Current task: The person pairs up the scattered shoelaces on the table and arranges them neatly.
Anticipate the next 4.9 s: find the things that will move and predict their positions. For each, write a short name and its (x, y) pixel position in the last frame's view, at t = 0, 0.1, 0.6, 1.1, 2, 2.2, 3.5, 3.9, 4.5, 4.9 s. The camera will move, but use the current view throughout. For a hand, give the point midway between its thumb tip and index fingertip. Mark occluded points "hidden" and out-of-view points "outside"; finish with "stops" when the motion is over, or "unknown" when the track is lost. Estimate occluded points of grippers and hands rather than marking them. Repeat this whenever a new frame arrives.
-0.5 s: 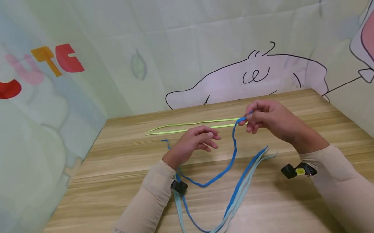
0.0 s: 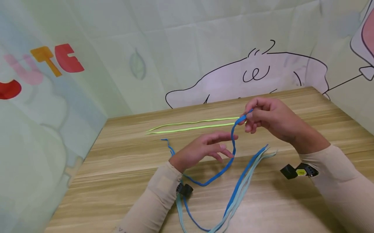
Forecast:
bright blue shoelace: (209, 182) (209, 182) (212, 182) (216, 181) (204, 160) (202, 153) (205, 115) (209, 113) (212, 112) (213, 111)
left hand: (224, 140) (224, 141) (223, 149) (218, 152) (200, 139) (196, 137) (167, 126) (165, 124) (159, 122) (155, 120)
right hand: (239, 116) (239, 116) (241, 112) (246, 105) (255, 96) (256, 95) (265, 95) (268, 95) (270, 100) (271, 101)

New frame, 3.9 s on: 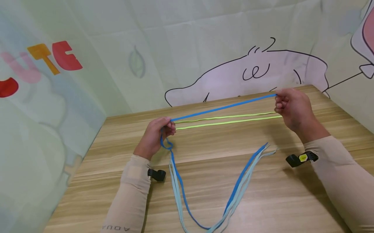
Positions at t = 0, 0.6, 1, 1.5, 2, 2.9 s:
bright blue shoelace: (209, 111) (212, 111) (213, 110) (213, 110) (214, 112) (215, 118)
left hand: (164, 123) (158, 120) (155, 119) (148, 119) (143, 119) (146, 126)
right hand: (269, 94) (270, 98) (271, 99) (273, 100) (273, 101) (275, 104)

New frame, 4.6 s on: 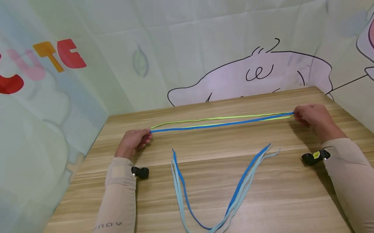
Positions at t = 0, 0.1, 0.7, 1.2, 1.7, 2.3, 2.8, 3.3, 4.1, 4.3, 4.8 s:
left hand: (146, 132) (146, 133) (143, 134) (140, 131) (140, 130) (147, 128) (168, 133) (183, 139) (185, 141) (186, 142) (189, 146)
right hand: (284, 111) (284, 112) (284, 113) (287, 115) (288, 113) (271, 114) (249, 123) (238, 153) (238, 168) stops

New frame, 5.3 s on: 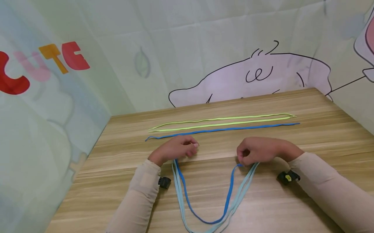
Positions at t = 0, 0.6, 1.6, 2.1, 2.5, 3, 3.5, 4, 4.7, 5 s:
bright blue shoelace: (210, 223) (211, 212) (213, 205) (215, 200) (213, 188) (206, 170) (189, 151) (201, 131) (217, 122) (220, 120)
left hand: (191, 145) (195, 147) (217, 147) (214, 145) (210, 142) (202, 139) (195, 134) (187, 130) (175, 124) (170, 123)
right hand: (236, 162) (232, 149) (225, 143) (227, 142) (231, 139) (238, 131) (245, 123) (252, 117) (265, 109) (266, 109)

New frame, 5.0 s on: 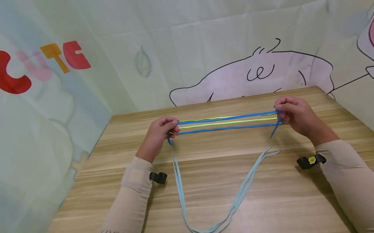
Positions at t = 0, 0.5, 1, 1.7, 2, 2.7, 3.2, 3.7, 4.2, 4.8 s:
bright blue shoelace: (221, 119) (222, 119) (223, 121) (226, 125) (226, 129) (226, 136) stops
left hand: (171, 122) (165, 121) (158, 123) (158, 129) (155, 130) (156, 134) (153, 138) (150, 139) (149, 139) (147, 138)
right hand: (268, 107) (269, 108) (272, 109) (279, 113) (281, 115) (281, 120) (283, 121) (285, 121) (290, 121) (294, 119)

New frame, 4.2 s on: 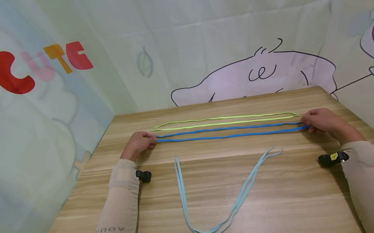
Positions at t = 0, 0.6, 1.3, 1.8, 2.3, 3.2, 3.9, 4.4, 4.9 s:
pale blue shoelace: (212, 230) (212, 230) (212, 230) (212, 230) (212, 230) (212, 230) (212, 230) (216, 228) (219, 229)
left hand: (150, 139) (148, 138) (146, 139) (147, 136) (159, 136) (177, 139) (180, 141) stops
right hand: (292, 122) (296, 119) (290, 117) (267, 120) (254, 131) (238, 164) (238, 190) stops

